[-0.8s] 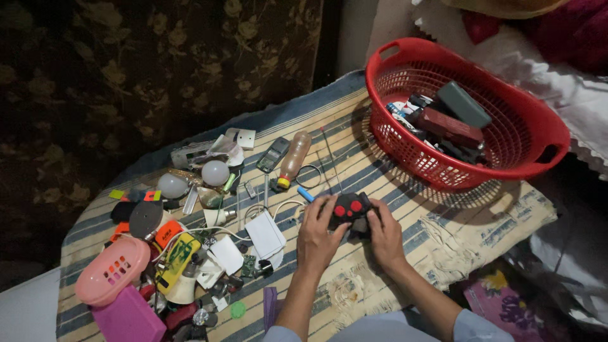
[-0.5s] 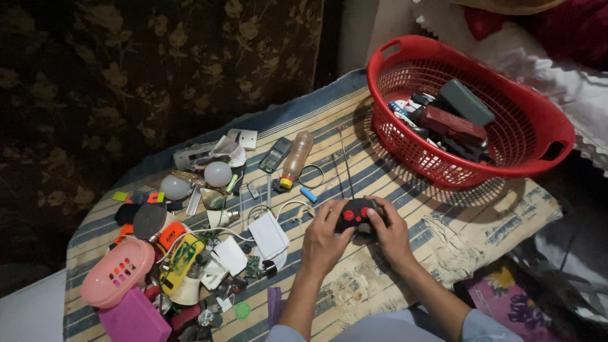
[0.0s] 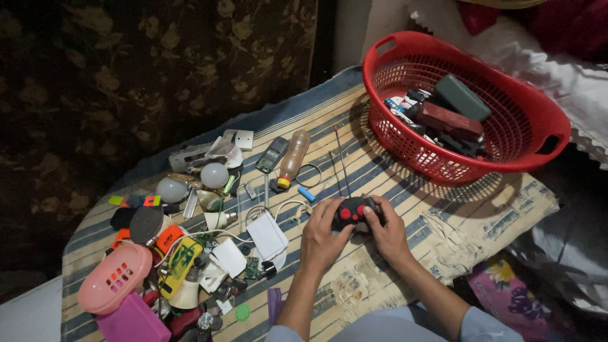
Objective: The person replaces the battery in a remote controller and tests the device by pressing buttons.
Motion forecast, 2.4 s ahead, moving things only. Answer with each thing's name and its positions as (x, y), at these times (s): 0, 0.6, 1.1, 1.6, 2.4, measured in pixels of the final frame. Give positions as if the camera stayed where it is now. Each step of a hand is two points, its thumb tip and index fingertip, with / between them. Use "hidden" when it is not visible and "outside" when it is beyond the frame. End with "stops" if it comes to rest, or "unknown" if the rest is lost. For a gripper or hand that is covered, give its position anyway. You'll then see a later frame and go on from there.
left hand: (351, 227)/(341, 198) (351, 227)/(340, 198) (345, 219)/(341, 202) stops

